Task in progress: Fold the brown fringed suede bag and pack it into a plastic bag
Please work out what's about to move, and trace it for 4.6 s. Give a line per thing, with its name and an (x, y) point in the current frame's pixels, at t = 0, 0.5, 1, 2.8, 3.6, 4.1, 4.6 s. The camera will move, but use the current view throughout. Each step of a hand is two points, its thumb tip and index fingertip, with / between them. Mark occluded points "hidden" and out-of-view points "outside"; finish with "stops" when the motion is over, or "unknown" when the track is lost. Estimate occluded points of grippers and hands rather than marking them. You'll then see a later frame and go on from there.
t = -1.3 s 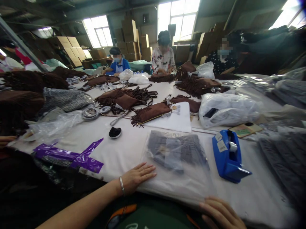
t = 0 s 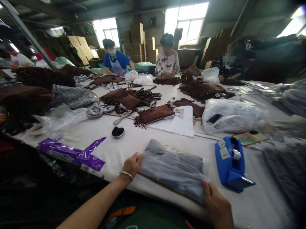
clear plastic bag with folded gray item: (173, 170) (179, 170) (172, 159) (172, 171) (174, 172) (171, 168) (168, 165)
left hand: (141, 155)/(140, 158) (169, 162)/(168, 163) (167, 159)/(165, 161) (167, 162)/(165, 162) (168, 163)/(165, 163) (168, 165)/(169, 162) (177, 185)/(179, 179)
right hand: (203, 187)/(203, 190) (206, 187)/(199, 189) (207, 175)/(207, 180) (187, 167)/(180, 150) (186, 168)/(190, 167) (193, 171)/(189, 164) (190, 184)/(186, 172)

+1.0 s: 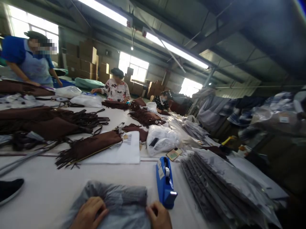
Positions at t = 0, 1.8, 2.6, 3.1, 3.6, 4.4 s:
clear plastic bag with folded gray item: (115, 205) (112, 227) (116, 226) (110, 223) (105, 221) (110, 217)
left hand: (107, 210)/(105, 213) (108, 213)/(104, 215) (109, 214)/(105, 216) (107, 219)/(109, 213) outside (82, 223)/(83, 206)
right hand: (150, 209)/(151, 215) (131, 209)/(125, 188) (131, 210)/(135, 206) (134, 213)/(132, 204) outside/(128, 219) outside

